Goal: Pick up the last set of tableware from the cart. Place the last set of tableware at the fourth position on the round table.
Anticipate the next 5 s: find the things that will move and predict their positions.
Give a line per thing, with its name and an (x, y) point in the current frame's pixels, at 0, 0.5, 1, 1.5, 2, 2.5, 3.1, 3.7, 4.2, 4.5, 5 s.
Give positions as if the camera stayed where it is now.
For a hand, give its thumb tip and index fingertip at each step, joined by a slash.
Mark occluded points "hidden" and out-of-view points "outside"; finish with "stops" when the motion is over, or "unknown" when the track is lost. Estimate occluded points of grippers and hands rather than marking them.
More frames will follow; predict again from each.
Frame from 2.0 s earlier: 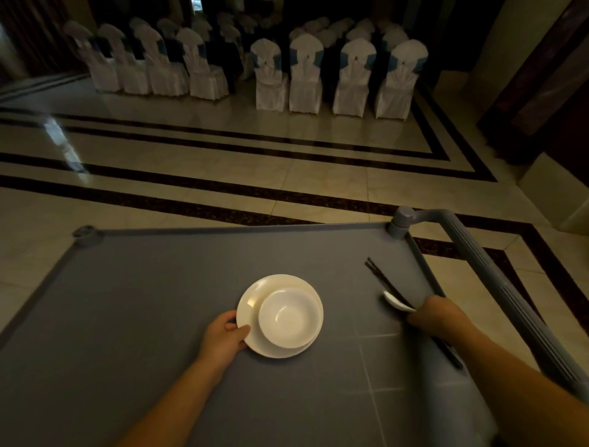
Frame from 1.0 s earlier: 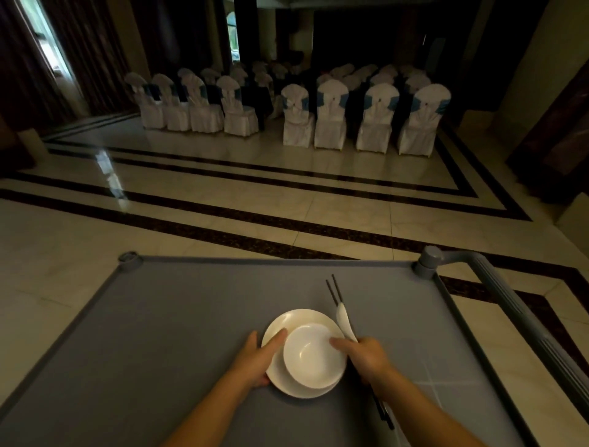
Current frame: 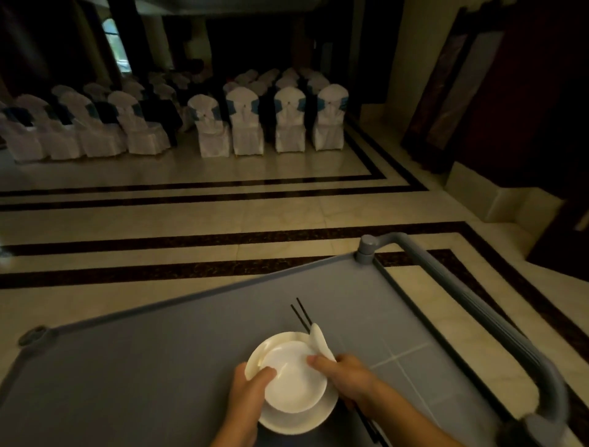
white plate with bowl: (293, 382) (394, 404) outside hidden hidden hidden hidden hidden hidden hidden hidden
white ceramic spoon: (320, 343) (467, 408) hidden hidden hidden hidden hidden hidden hidden hidden hidden
pair of black chopsticks: (339, 373) outside hidden hidden hidden hidden hidden hidden hidden hidden hidden
left hand: (278, 374)/(269, 363) (377, 379)/(371, 364) outside unknown
right hand: (307, 356)/(318, 365) (429, 392)/(434, 414) unknown

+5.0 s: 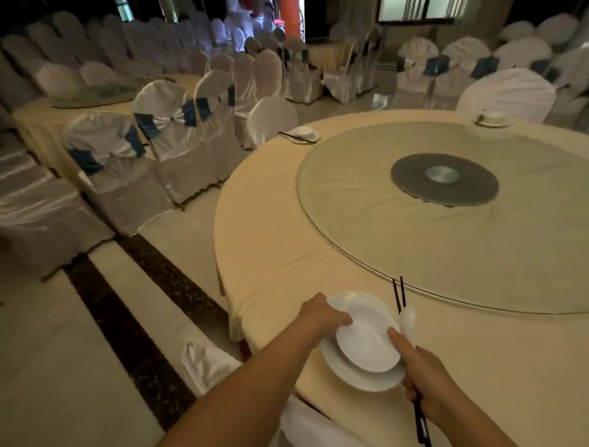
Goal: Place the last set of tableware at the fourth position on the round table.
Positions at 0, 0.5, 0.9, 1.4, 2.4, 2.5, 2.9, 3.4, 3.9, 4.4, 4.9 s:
white plate with bowl: (364, 340) (351, 324) stops
white ceramic spoon: (408, 326) (391, 321) (389, 323) (379, 298) (391, 340) (380, 340) (357, 332) (364, 332) stops
pair of black chopsticks: (411, 362) (391, 349) (388, 344) (362, 314) (335, 294) (320, 287) (310, 299) (336, 319) (388, 312) (403, 331) (385, 350)
left hand: (352, 317)/(331, 305) (348, 309)/(330, 304) (343, 310)/(328, 301) (360, 283)/(374, 287) (332, 270)/(332, 277) (315, 265)/(316, 270) (305, 274)/(307, 277) (335, 289)/(336, 295) (391, 286)/(393, 292) (406, 300)/(408, 307) (323, 289)/(320, 287)
right hand: (390, 331)/(390, 358) (373, 319)/(372, 329) (371, 314)/(383, 338) (354, 302)/(349, 313) (383, 341)/(386, 359) (373, 342)/(383, 346) (365, 328)/(371, 333) (388, 327)/(392, 324) (382, 344)/(371, 352) (398, 360)/(383, 360) (375, 367)/(366, 369)

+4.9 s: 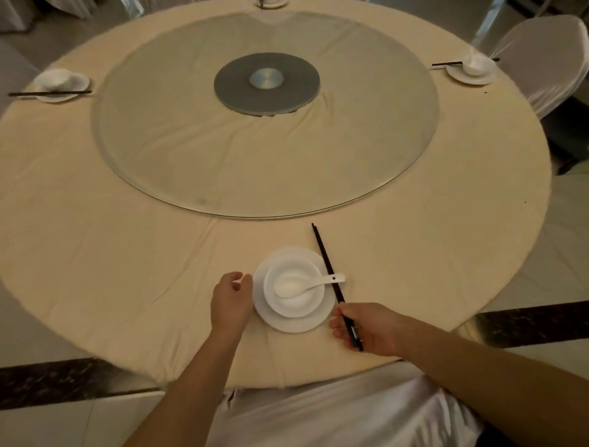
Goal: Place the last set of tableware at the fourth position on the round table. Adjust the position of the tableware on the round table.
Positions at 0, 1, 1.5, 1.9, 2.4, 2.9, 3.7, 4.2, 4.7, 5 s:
white ceramic spoon: (306, 284) (306, 284) (306, 284) (306, 284) (306, 284) (306, 284) (306, 284) (231, 326) hidden hidden
pair of black chopsticks: (337, 287) (323, 294) (323, 292) (321, 292) (321, 292) (321, 292) (321, 292) (328, 286) stops
left hand: (245, 275)/(239, 274) (253, 290)/(254, 286) (254, 290)/(256, 286) (254, 291)/(256, 287) (254, 290)/(255, 287) (255, 291)/(255, 287) (254, 290)/(255, 287) (168, 296)/(177, 297) outside outside
right hand: (339, 307)/(333, 316) (323, 332)/(346, 342) (330, 340)/(338, 348) (328, 339)/(338, 348) (324, 339)/(334, 349) (324, 339)/(333, 349) (327, 335)/(344, 346) (302, 285)/(309, 299) (29, 273)/(64, 246) outside

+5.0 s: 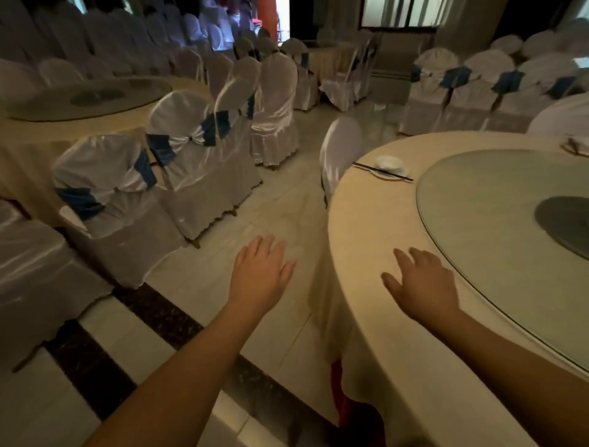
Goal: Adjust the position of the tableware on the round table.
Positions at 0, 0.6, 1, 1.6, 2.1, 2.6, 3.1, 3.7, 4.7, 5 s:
left hand: (292, 262)/(281, 244) (303, 152)/(299, 142) (314, 124)/(317, 117) (366, 111)/(376, 105) (395, 146)/(402, 148) unknown
right hand: (385, 273)/(399, 249) (347, 163)/(359, 154) (345, 138)/(359, 133) (376, 150)/(390, 155) (381, 170)/(375, 172) unknown

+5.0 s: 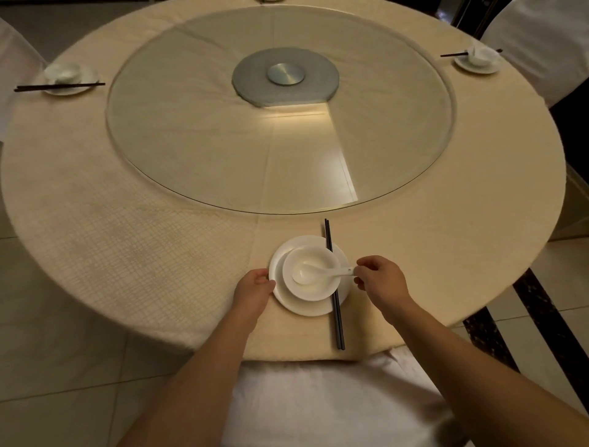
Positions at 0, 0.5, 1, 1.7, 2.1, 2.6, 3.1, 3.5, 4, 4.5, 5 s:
left hand: (271, 282)/(269, 272) (271, 281)/(268, 271) (272, 281)/(267, 271) (271, 283)/(270, 274) (245, 277)/(246, 265) outside outside outside outside outside (62, 40)/(80, 45)
right hand: (358, 269)/(355, 265) (331, 320)/(352, 332) (332, 322)/(347, 330) (359, 312)/(372, 328) (396, 279)/(399, 300) (109, 222)/(140, 191) outside outside outside outside (47, 47)/(62, 58)

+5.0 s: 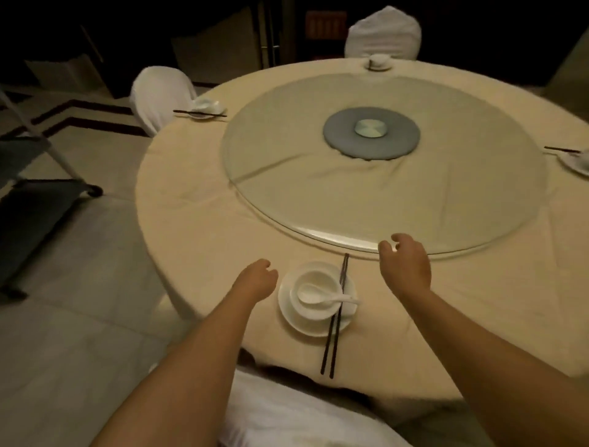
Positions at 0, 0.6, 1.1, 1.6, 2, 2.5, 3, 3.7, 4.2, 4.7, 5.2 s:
left hand: (274, 269)/(266, 262) (281, 290)/(284, 283) (287, 289)/(296, 284) (286, 297)/(293, 290) (283, 291)/(286, 286) (283, 290)/(288, 285) (283, 294)/(289, 288) (283, 292)/(286, 286) (283, 291)/(286, 286) (278, 288)/(281, 291) (154, 212)/(161, 192)
right hand: (387, 243)/(389, 241) (349, 320)/(342, 323) (345, 305)/(339, 323) (352, 326)/(342, 329) (352, 324)/(340, 325) (323, 334)/(333, 343) (326, 326)/(328, 326) (328, 326)/(334, 337) (358, 306)/(359, 305) (379, 304)/(395, 296) (250, 232)/(269, 229)

